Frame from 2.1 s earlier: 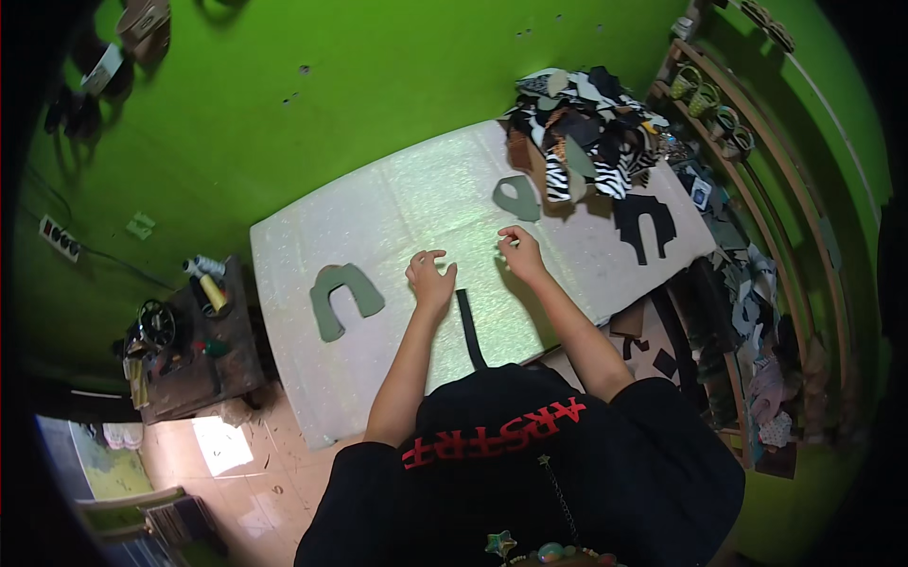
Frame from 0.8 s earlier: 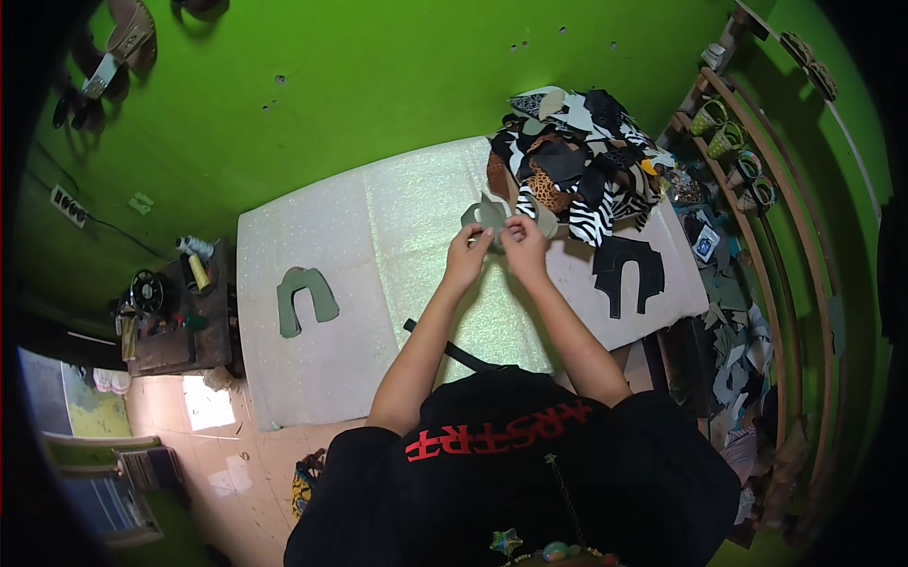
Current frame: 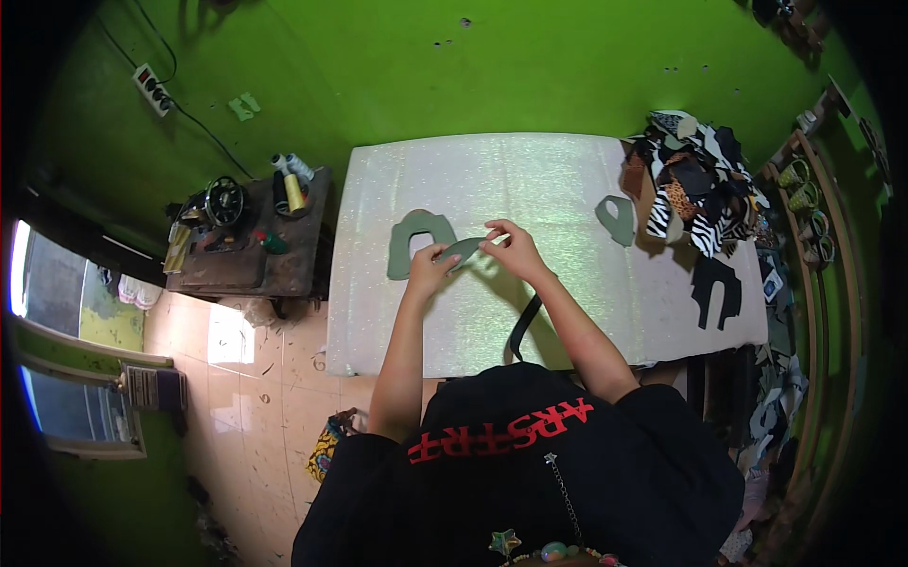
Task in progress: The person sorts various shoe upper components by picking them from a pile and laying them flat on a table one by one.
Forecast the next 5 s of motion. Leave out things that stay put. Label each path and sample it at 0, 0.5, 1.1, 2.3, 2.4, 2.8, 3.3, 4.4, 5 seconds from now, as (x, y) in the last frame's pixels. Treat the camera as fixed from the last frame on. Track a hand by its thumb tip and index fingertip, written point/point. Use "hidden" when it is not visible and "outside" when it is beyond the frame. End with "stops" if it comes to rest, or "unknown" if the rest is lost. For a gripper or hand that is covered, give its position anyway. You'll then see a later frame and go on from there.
small green toe-cap piece: (460, 251) (425, 234) (421, 226) stops
left hand: (460, 258)/(456, 255) (412, 250)/(410, 247) (404, 239)/(403, 239) (434, 259)/(425, 233) (434, 259)/(425, 232) (450, 263)/(442, 239) (552, 247)/(552, 232) (596, 221)/(581, 200) (596, 205)/(598, 210)
right hand: (485, 243)/(487, 233) (449, 235)/(454, 233) (445, 225)/(449, 222) (443, 251)/(440, 231) (441, 250)/(439, 231) (512, 249)/(512, 241) (603, 233)/(602, 226) (662, 224)/(668, 207) (688, 204)/(678, 205)

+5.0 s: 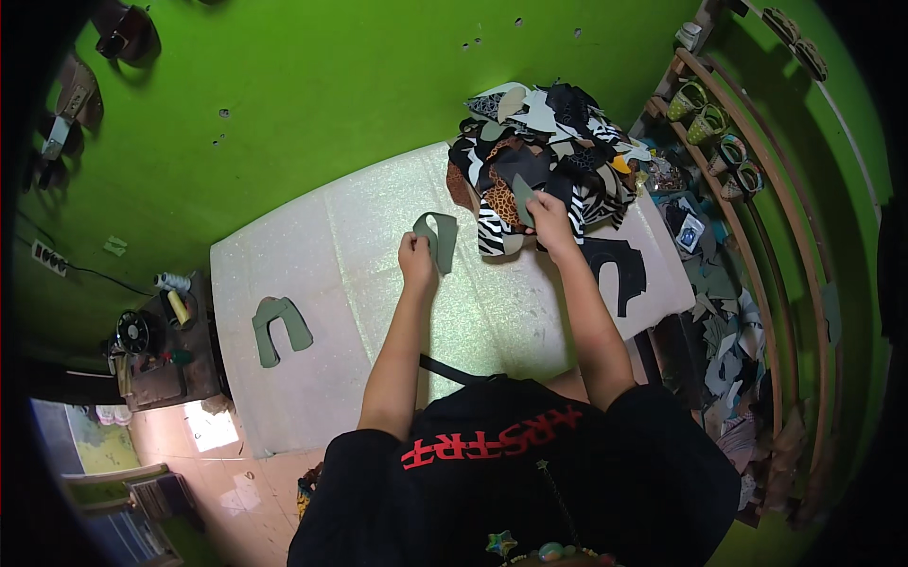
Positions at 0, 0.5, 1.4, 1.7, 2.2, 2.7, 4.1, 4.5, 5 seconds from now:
green U-shaped shoe upper: (438, 237) (422, 251) (418, 294) (439, 287) (473, 264) (492, 235) (475, 233) (457, 235) (470, 258)
small green toe-cap piece: (522, 198) (516, 208) (509, 228) stops
large zebra-print shoe upper: hidden hidden hidden hidden hidden hidden (540, 139) (540, 130) (502, 146)
left hand: (424, 235)/(427, 239) (396, 238)/(410, 239) (406, 267)/(408, 267) (435, 262)/(433, 267) (465, 234)/(467, 235) (491, 217)/(492, 217) (462, 219)/(463, 225) (449, 228)/(450, 226) (466, 249)/(446, 222)
right hand: (527, 198)/(517, 201) (524, 203)/(531, 172) (516, 226)/(517, 218) (534, 191)/(530, 170) (559, 131)/(564, 128) (543, 126)/(546, 114) (594, 114)/(601, 108) (587, 122)/(595, 112) (558, 152)/(556, 127)

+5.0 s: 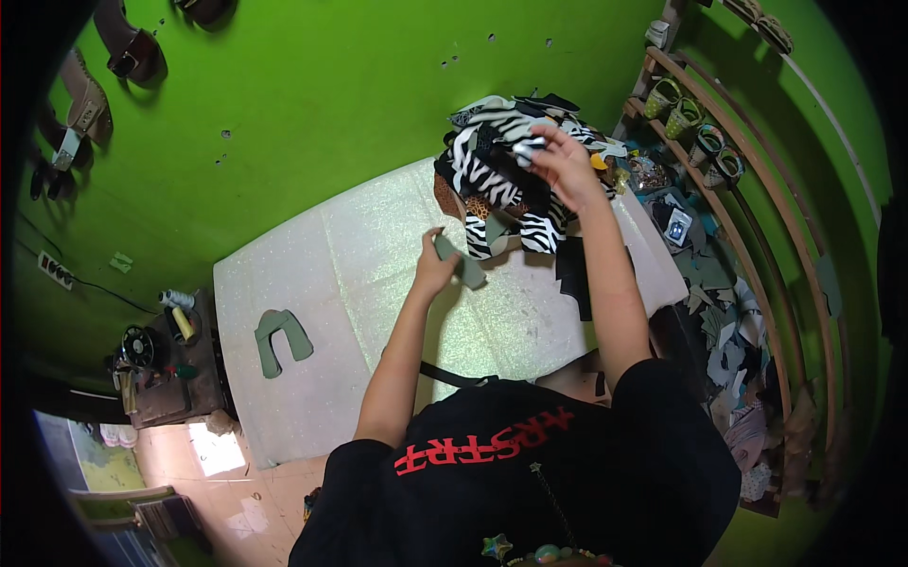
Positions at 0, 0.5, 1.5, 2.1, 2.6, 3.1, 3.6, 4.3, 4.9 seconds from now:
green U-shaped shoe upper: (460, 261) (455, 301) (402, 293) (199, 403) (180, 387) (193, 349) (195, 341) (196, 341) (158, 362)
small green toe-cap piece: (495, 228) (495, 228) (496, 226) (380, 327) (327, 352) (326, 325) (333, 340) (328, 346) (288, 335)
large zebra-print shoe upper: (482, 153) (477, 239) (541, 123) stops
left hand: (456, 254)/(437, 230) (444, 248)/(448, 243) (419, 258)/(410, 252) (291, 309)/(297, 309) (256, 353)/(261, 342) (275, 348)/(276, 346) (277, 352)/(276, 349) (277, 349)/(274, 345) (288, 340)/(293, 337)
right hand: (531, 153)/(529, 130) (498, 234)/(499, 227) (509, 220)/(512, 213) (334, 298)/(333, 300) (295, 328)/(299, 328) (302, 310)/(302, 311) (310, 324)/(320, 319) (310, 326)/(320, 323) (283, 316)/(284, 313)

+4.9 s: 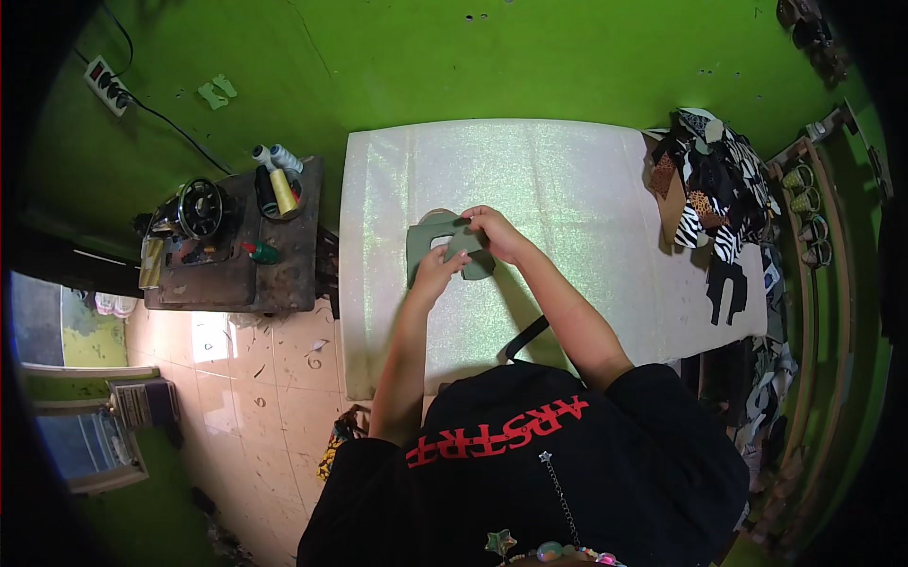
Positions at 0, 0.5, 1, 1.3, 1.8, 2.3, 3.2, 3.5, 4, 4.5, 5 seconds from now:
small green toe-cap piece: (463, 245) (439, 223) (440, 223) (437, 222) (441, 222) stops
leopard-print shoe upper: (698, 203) (698, 203) (698, 203) (698, 203) (698, 203) (698, 203) (698, 203) (702, 211) (693, 207) (684, 218) (665, 245)
left hand: (463, 252)/(460, 249) (424, 235)/(421, 233) (422, 235)/(416, 233) (421, 236)/(413, 233) (448, 265)/(434, 235) (445, 255)/(430, 231) (659, 242)/(663, 231) (684, 242)/(688, 223) (689, 216)/(682, 211) (687, 200)/(683, 198) (659, 258)/(656, 248)
right hand: (469, 222)/(463, 218) (457, 223)/(461, 221) (460, 221)/(465, 220) (458, 223)/(464, 218) (458, 252)/(457, 230) (484, 249)/(486, 227) (702, 244)/(711, 231) (706, 227)/(711, 211) (701, 215)/(701, 212) (707, 221)/(708, 211) (675, 233)/(673, 229)

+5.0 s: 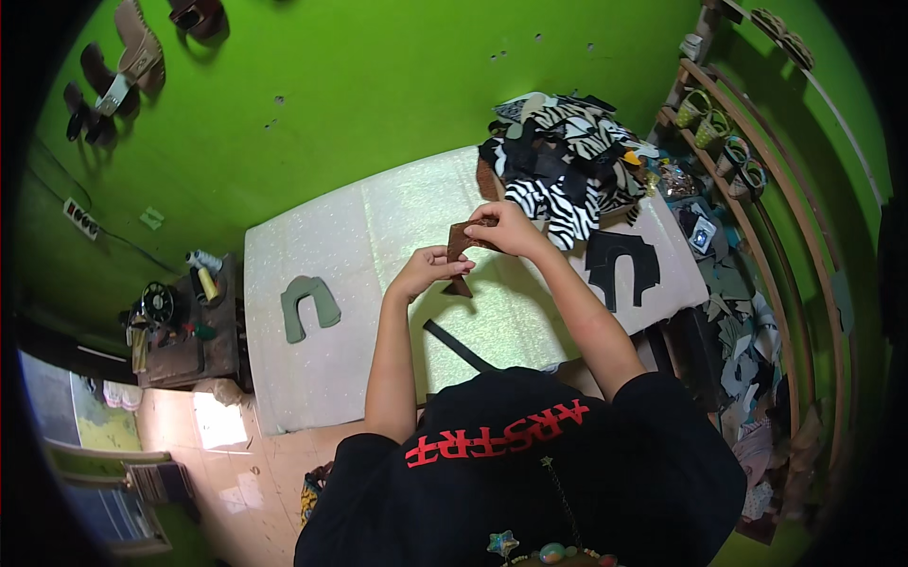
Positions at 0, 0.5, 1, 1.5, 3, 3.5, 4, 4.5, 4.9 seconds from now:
large zebra-print shoe upper: (583, 133) (583, 133) (583, 133) (583, 133) (583, 133) (549, 126) (530, 135) stops
leopard-print shoe upper: (460, 249) (366, 270) (310, 298) stops
left hand: (461, 264)/(466, 255) (339, 293)/(346, 296) (292, 315)/(292, 312) (298, 309)/(294, 307) (457, 261)/(448, 244) (527, 199)/(522, 181) (591, 159)/(589, 141) (587, 184)/(586, 161) (587, 173)/(583, 155)
right hand: (468, 233)/(471, 230) (377, 255)/(382, 254) (331, 292)/(336, 289) (334, 285)/(341, 285) (544, 210)/(551, 193) (575, 168)/(570, 160) (578, 193)/(579, 188) (604, 158)/(608, 142) (614, 143)/(613, 143)

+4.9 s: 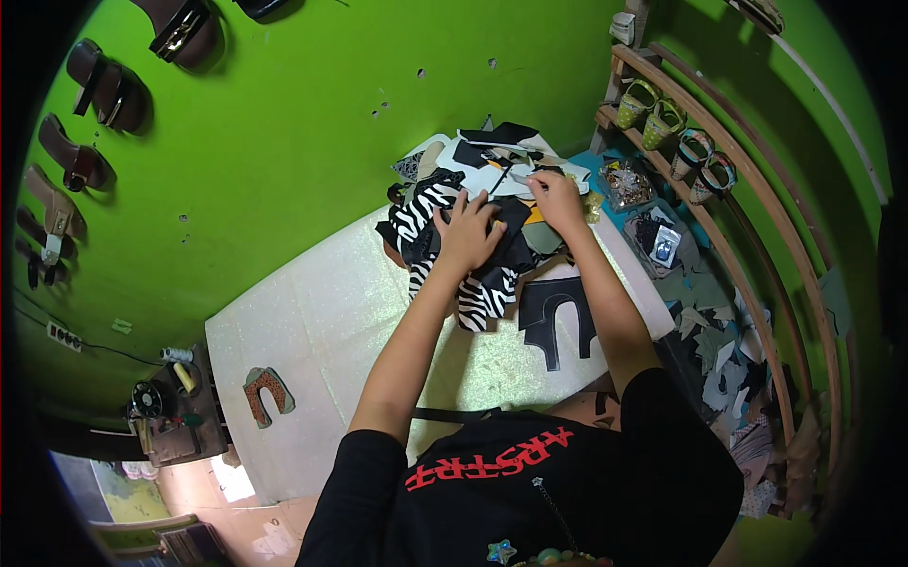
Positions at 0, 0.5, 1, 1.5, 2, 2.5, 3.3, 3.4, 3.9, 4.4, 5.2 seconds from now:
small zebra-print toe-cap piece: (519, 180) (535, 176) (559, 155) (545, 155) (559, 163) (566, 169) (403, 331) (372, 346) (271, 405) (265, 379) (264, 378)
black toe-cap piece: hidden (497, 171) (486, 164) (474, 179) (482, 189) (471, 190) stops
left hand: (498, 228)/(493, 205) (498, 185)/(499, 177) (460, 187)/(460, 183) (459, 201)/(452, 197) (469, 213)/(456, 204) (448, 216)/(429, 205) (380, 342)/(376, 331) (349, 359)/(347, 350) (268, 419)/(267, 416) (258, 390)/(256, 387) (265, 396)/(264, 389)
right hand: (527, 183)/(528, 181) (547, 173)/(546, 174) (570, 154)/(569, 152) (559, 161)/(559, 152) (564, 163)/(578, 144) (574, 172)/(576, 171) (414, 341)/(419, 323) (386, 355)/(389, 340) (279, 400)/(282, 395) (274, 373)/(279, 370) (276, 377)/(275, 375)

